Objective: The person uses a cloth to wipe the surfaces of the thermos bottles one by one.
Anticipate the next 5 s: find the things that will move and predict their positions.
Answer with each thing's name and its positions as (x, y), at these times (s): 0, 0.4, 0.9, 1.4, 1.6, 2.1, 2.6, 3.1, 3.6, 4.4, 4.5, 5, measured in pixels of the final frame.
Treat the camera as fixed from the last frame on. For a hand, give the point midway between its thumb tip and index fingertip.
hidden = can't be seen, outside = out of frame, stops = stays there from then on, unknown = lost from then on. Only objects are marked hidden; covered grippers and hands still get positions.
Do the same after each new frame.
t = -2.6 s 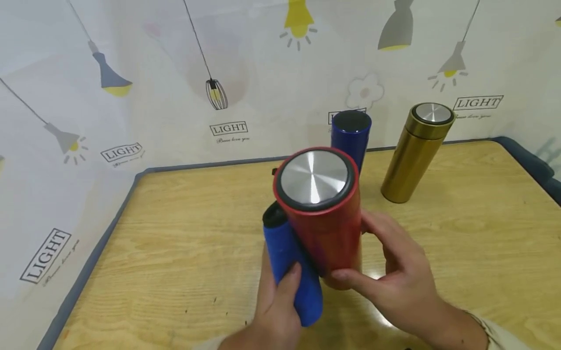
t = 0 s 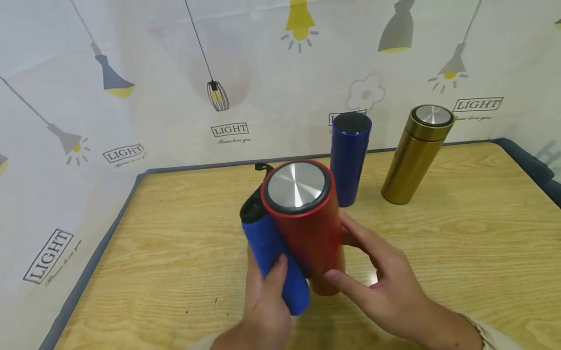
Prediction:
red thermos bottle: (310, 229) (311, 234) (309, 236) (328, 222) (332, 218) (319, 235) (332, 223) (312, 244) (327, 234) (338, 216) (336, 216) (330, 214)
blue cloth with black trim: (272, 251) (269, 248) (266, 244) (286, 246) (289, 247) (273, 243) (293, 252) (263, 239) (282, 247) (300, 253) (299, 252) (291, 247)
left hand: (277, 234) (275, 237) (271, 235) (290, 234) (291, 234) (274, 239) (295, 240) (268, 240) (288, 241) (310, 242) (311, 241) (289, 226)
right hand: (327, 241) (325, 245) (321, 247) (332, 239) (334, 235) (322, 245) (336, 236) (318, 252) (327, 246) (339, 229) (338, 229) (333, 221)

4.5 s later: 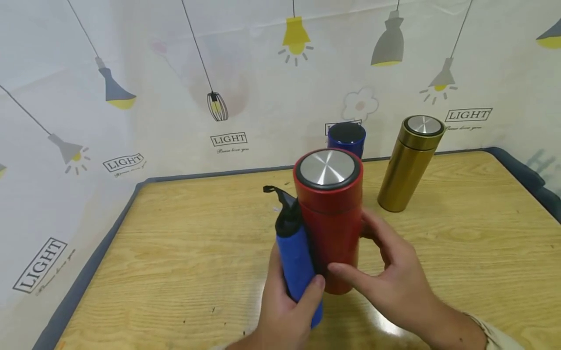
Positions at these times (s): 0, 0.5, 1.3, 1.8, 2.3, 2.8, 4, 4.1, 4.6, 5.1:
red thermos bottle: (332, 222) (327, 219) (318, 211) (323, 222) (327, 219) (327, 220) (296, 249) (293, 251) (294, 257) (294, 258)
blue cloth with black trim: (296, 258) (289, 252) (272, 270) (302, 286) (300, 283) (300, 285) (216, 207) (211, 203) (242, 220) (251, 222)
left hand: (308, 246) (287, 231) (253, 244) (284, 247) (286, 250) (287, 251) (198, 194) (197, 194) (235, 216) (247, 220)
right hand: (335, 234) (330, 226) (318, 217) (319, 233) (323, 233) (323, 235) (304, 252) (302, 254) (300, 258) (301, 259)

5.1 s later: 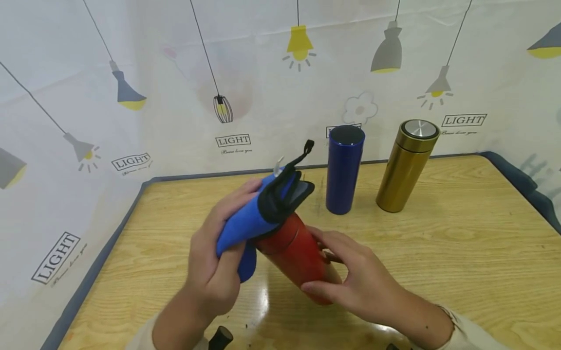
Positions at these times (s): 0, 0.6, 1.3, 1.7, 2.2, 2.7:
red thermos bottle: (295, 252) (296, 247) (307, 200) (288, 186) (283, 180) hidden
blue cloth with black trim: (257, 215) (242, 215) (259, 270) (274, 302) (285, 303) hidden
left hand: (253, 213) (235, 204) (257, 261) (298, 319) (321, 331) unknown
right hand: (302, 253) (305, 248) (311, 206) (293, 189) (289, 182) unknown

